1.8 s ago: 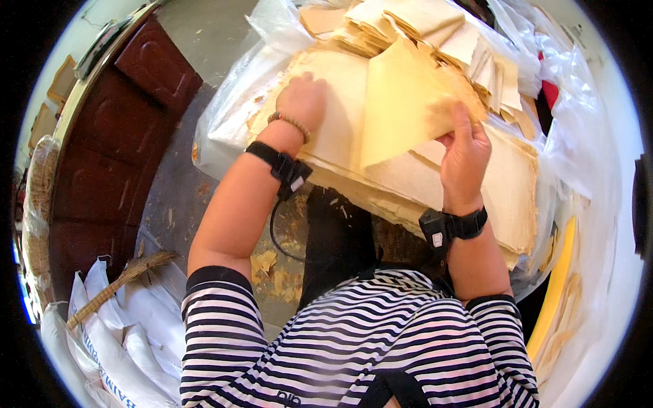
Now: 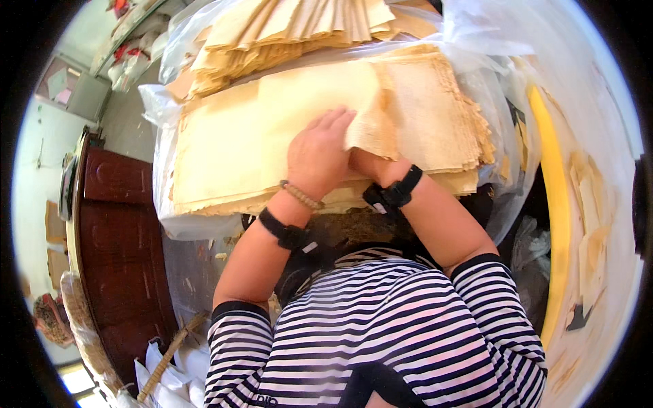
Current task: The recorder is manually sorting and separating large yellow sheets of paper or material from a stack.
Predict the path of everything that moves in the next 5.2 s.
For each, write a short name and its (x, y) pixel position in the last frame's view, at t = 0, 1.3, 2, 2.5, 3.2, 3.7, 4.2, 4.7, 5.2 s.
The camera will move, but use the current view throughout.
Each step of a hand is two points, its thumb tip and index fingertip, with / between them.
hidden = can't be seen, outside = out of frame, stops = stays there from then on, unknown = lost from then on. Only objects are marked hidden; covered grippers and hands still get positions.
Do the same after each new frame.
large thin yellow sheet: (321, 107) (313, 122) (314, 107) (411, 73) (554, 30) (300, 122) (309, 134) (307, 142) (274, 129)
left hand: (336, 142)/(346, 111) (249, 129)/(253, 132) (277, 93)/(287, 91) (328, 142)/(331, 117) (326, 143)/(327, 118) (240, 150)/(264, 142) (226, 145)/(211, 130) (333, 189)/(335, 165) (257, 154)/(263, 153)
right hand: (333, 136)/(330, 125) (341, 172)/(342, 134) (341, 129)/(351, 115) (439, 27)/(427, 36) unknown

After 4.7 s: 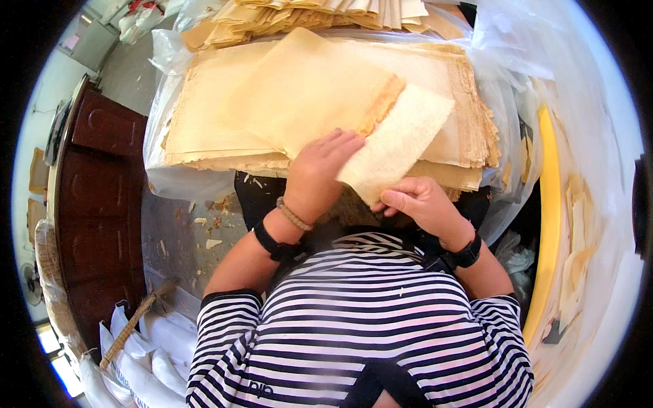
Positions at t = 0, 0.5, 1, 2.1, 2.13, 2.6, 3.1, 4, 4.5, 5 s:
large thin yellow sheet: (332, 107) (300, 88) (287, 85) (310, 113) (309, 112) outside outside stops
large thin yellow sheet: (320, 74) (320, 74) (320, 74) (320, 74) (320, 74) (320, 74) (320, 74) (392, 109) (387, 105) (383, 87)
left hand: (349, 160)/(358, 134) (273, 110)/(279, 112) (302, 138)/(301, 101) (307, 138)/(306, 105) (307, 138)/(306, 105) outside (354, 41)/(349, 25) (430, 139)/(432, 130) (429, 112)/(420, 110) (384, 48)/(383, 49)
right hand: (384, 189)/(372, 187) (334, 120)/(324, 86) (339, 116)/(325, 84) (349, 96)/(347, 78) (337, 106)/(330, 81) (399, 146)/(413, 105) (463, 165)/(471, 135) (455, 167)/(454, 156) (438, 159)/(445, 153) (429, 130)/(438, 123)

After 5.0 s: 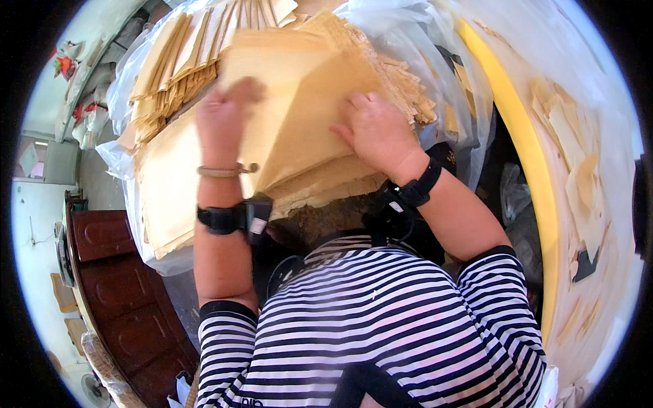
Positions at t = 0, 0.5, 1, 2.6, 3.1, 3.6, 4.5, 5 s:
large thin yellow sheet: (270, 112) (251, 117) (199, 156) (180, 109) (262, 142) (255, 131) (270, 140) (244, 147)
narrow yellow sheet strip: hidden hidden hidden hidden (579, 161) (575, 165) (495, 86) (185, 149)
left hand: (245, 79)/(251, 78) (227, 88)/(231, 85) (242, 113)/(224, 88) (181, 177)/(170, 169) (155, 228)/(159, 222) (159, 218)/(155, 214) (157, 234)/(154, 224) (156, 223)/(156, 216)
right hand: (338, 124)/(346, 111) (307, 105)/(311, 80) (284, 161)/(285, 130) outside (388, 96)/(374, 94) (567, 202)/(586, 192) (545, 60)/(526, 43) (203, 154)/(201, 148)

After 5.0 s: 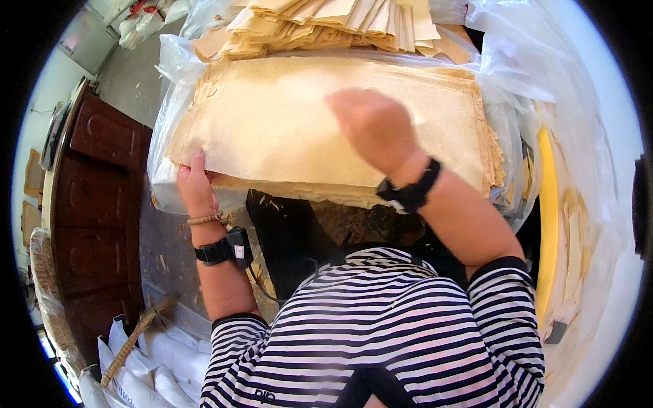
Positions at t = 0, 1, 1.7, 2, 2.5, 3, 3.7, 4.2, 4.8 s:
large thin yellow sheet: (321, 122) (362, 108) (386, 128) (392, 130) (374, 130) (335, 106) (331, 100) (348, 149) (344, 133)
left hand: (199, 145)/(200, 138) (401, 163)/(417, 138) (317, 131)/(295, 104) (291, 111)/(278, 82) (384, 182)/(407, 158) (319, 120)/(327, 123) (341, 158)/(348, 130) (287, 189)/(309, 172) (287, 141)/(276, 140)
right hand: (335, 107)/(335, 100) (409, 94)/(395, 92) (481, 178)/(470, 171) (473, 207)/(454, 205) (430, 206)/(416, 209) (372, 135)/(365, 105) (384, 128)/(376, 97) (418, 172)/(401, 152) (396, 114)/(404, 111)

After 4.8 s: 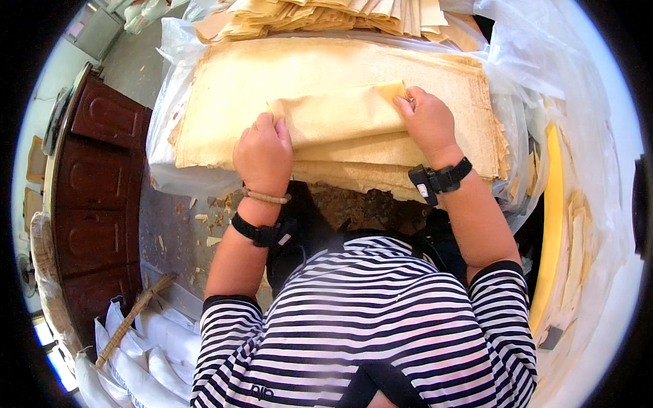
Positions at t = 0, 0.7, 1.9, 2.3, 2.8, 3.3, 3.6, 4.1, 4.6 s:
large thin yellow sheet: (342, 114) (357, 89) outside outside outside outside outside outside hidden
large thin yellow sheet: hidden (328, 103) (328, 103) (328, 103) (326, 105) (327, 100) (327, 103) (318, 105) (304, 95)
left hand: (282, 121)/(271, 120) (308, 117)/(320, 96) (436, 160)/(447, 137) (435, 160)/(446, 139) (429, 157)/(441, 136) (454, 153)/(457, 137) (473, 155)/(472, 144) (470, 156)/(472, 151) (455, 101)/(453, 97)
right hand: (396, 97)/(406, 95) (407, 130)/(419, 96) (492, 201)/(479, 196) (491, 186)/(476, 176) (487, 164)/(473, 164) (486, 153)/(476, 153) (482, 155)/(475, 155) (478, 166)/(476, 164) (474, 150)/(473, 149)

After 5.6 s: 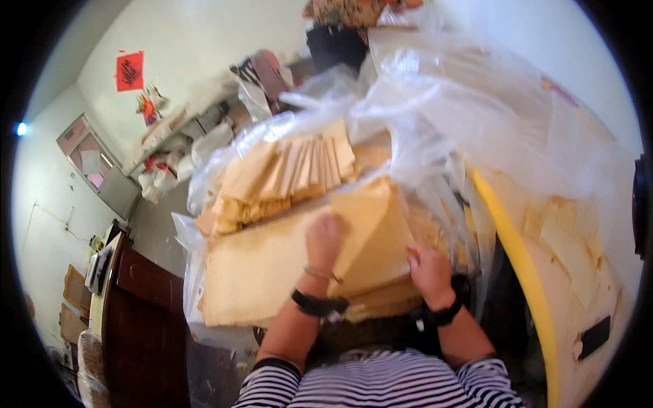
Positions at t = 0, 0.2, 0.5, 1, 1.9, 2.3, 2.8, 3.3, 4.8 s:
large thin yellow sheet: (306, 250) (311, 242) (308, 256) (294, 234) (293, 249) (279, 266) (259, 268) (262, 259) (274, 274)
left hand: (336, 213)/(337, 220) (318, 201)/(322, 207) (352, 210)/(351, 207) (253, 201)/(257, 196) (270, 207)/(277, 189) (328, 310)/(323, 294) (300, 295)/(299, 277) (286, 275)/(292, 254) (218, 329)/(218, 327)
right hand: (414, 255)/(413, 244) (412, 245)/(410, 233) (368, 236)/(375, 220) (358, 244)/(372, 221) (324, 285)/(326, 267) (315, 255)/(321, 267) (283, 225)/(288, 231) (293, 211)/(294, 219) (347, 291)/(352, 307)

